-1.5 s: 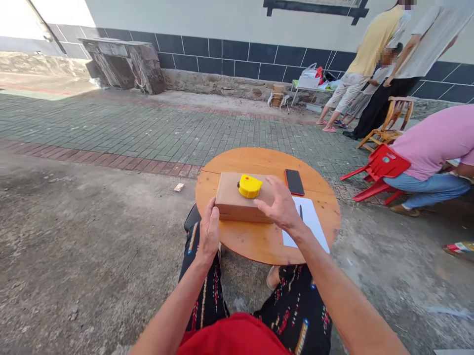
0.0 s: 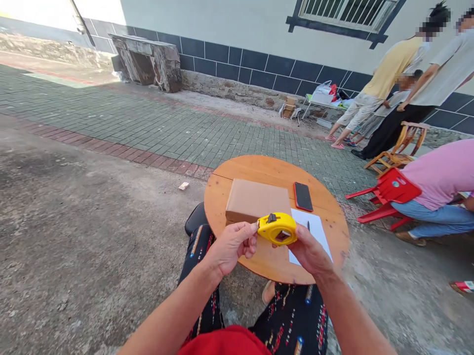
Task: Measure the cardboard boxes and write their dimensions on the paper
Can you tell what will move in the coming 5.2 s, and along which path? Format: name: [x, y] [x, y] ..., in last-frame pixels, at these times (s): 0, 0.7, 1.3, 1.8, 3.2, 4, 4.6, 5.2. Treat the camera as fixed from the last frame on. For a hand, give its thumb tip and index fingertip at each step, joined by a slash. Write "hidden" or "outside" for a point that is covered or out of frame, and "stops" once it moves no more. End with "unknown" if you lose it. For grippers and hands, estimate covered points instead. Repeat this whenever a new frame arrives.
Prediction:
yellow tape measure: [277, 229] [311, 207] [305, 234] [323, 248] [311, 185] [319, 193] stops
left hand: [259, 224]/[251, 237] [232, 193]/[231, 193] [239, 220]/[238, 203] [250, 234]/[248, 231] [239, 181]/[234, 184] [247, 182]/[238, 184] stops
right hand: [294, 227]/[272, 224] [315, 207]/[304, 202] [312, 233]/[303, 226] [328, 255]/[313, 243] [311, 184]/[309, 180] [318, 193]/[315, 188] stops

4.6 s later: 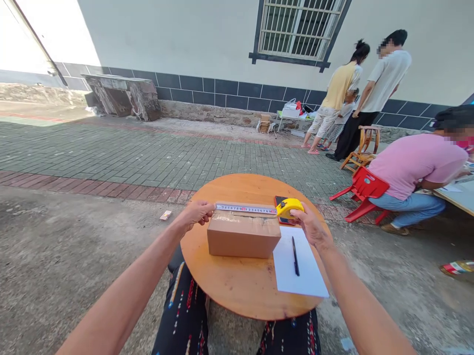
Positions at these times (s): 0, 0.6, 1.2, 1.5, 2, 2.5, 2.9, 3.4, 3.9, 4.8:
yellow tape measure: [290, 209] [290, 210] [297, 236] [277, 262] [267, 260] [266, 267] stops
left hand: [220, 207]/[210, 213] [220, 208]/[210, 214] [231, 190]/[226, 193] [253, 198]/[245, 199] [261, 204]/[258, 202] [258, 207]/[254, 209] stops
right hand: [290, 210]/[288, 204] [290, 211]/[288, 205] [288, 240]/[297, 230] [268, 264]/[282, 250] [255, 257]/[269, 249] [252, 264]/[270, 249] [250, 264]/[268, 247] [251, 267]/[268, 249] stops

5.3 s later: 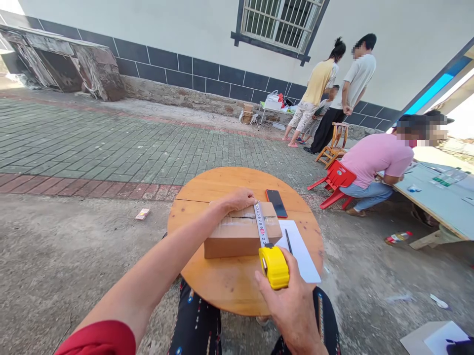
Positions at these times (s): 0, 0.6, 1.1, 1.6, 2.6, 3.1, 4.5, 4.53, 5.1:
brown cardboard box: [241, 231] [241, 231] [242, 228] [237, 202] [238, 223] stops
yellow tape measure: [274, 267] [290, 274] [306, 294] [305, 289] [299, 277] [292, 297] [240, 251] [241, 250] [242, 253]
left hand: [257, 202]/[252, 205] [269, 220]/[264, 225] [236, 237]/[237, 217] [237, 188]/[233, 187] [250, 210]/[250, 206] [284, 273]/[271, 280] [234, 194]/[234, 199] stops
right hand: [262, 269]/[277, 248] [275, 279]/[290, 256] [294, 301]/[300, 275] [296, 296]/[299, 274] [291, 282]/[293, 262] [288, 319]/[286, 281] [227, 255]/[243, 234] stops

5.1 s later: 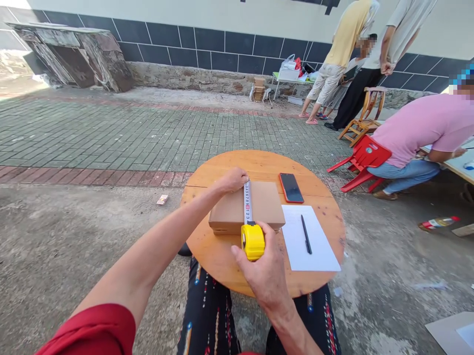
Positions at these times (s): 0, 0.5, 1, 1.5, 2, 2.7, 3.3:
yellow tape measure: [253, 242] [250, 243] [252, 242] [254, 241] [254, 239] [260, 247] [276, 283]
left hand: [246, 179]/[246, 186] [247, 181]/[248, 187] [247, 181]/[247, 187] [247, 181]/[247, 187] [247, 181]/[246, 187] [248, 176]/[249, 181] [244, 267]/[259, 254]
right hand: [238, 245]/[256, 223] [234, 250]/[254, 222] [234, 251]/[253, 225] [236, 249]/[255, 222] [236, 249]/[254, 222] [246, 257]/[262, 226] [270, 306]/[275, 268]

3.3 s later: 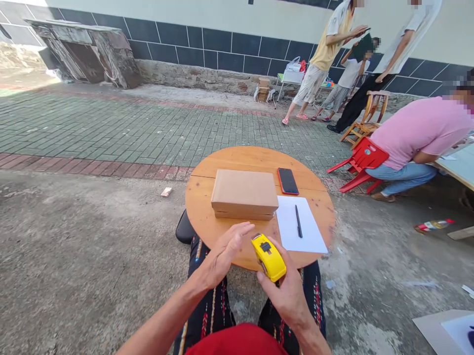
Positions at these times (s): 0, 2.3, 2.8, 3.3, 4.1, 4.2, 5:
yellow tape measure: [269, 257] [258, 232] [258, 232] [258, 232] [258, 232] [258, 232] [248, 244]

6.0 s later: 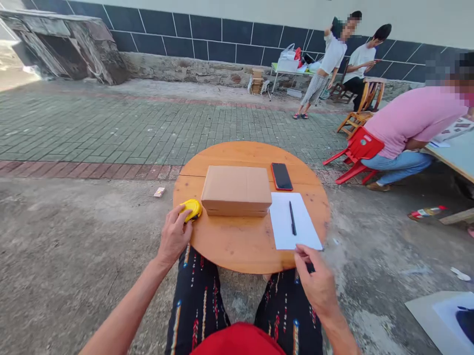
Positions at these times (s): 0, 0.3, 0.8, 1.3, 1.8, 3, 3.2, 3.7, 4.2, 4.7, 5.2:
yellow tape measure: [191, 209] [194, 206] [195, 206] [193, 206] [218, 244] [230, 229] stops
black pen: [293, 218] [295, 216] [309, 229] [334, 238] [361, 256] [337, 245] [324, 234] [312, 220] [308, 216] stops
left hand: [191, 221]/[195, 212] [194, 218]/[193, 206] [269, 277]/[280, 263] [200, 218]/[189, 201] [218, 250]/[215, 226] [285, 283]/[284, 256] [288, 282]/[285, 256] [288, 265]/[290, 247] stops
right hand: [300, 255]/[298, 247] [297, 226]/[300, 226] [311, 230]/[308, 217] [325, 243]/[325, 235] [357, 258]/[351, 245] [325, 234]/[320, 234] [310, 225]/[307, 223] [299, 215]/[295, 216] [294, 212]/[292, 216] stops

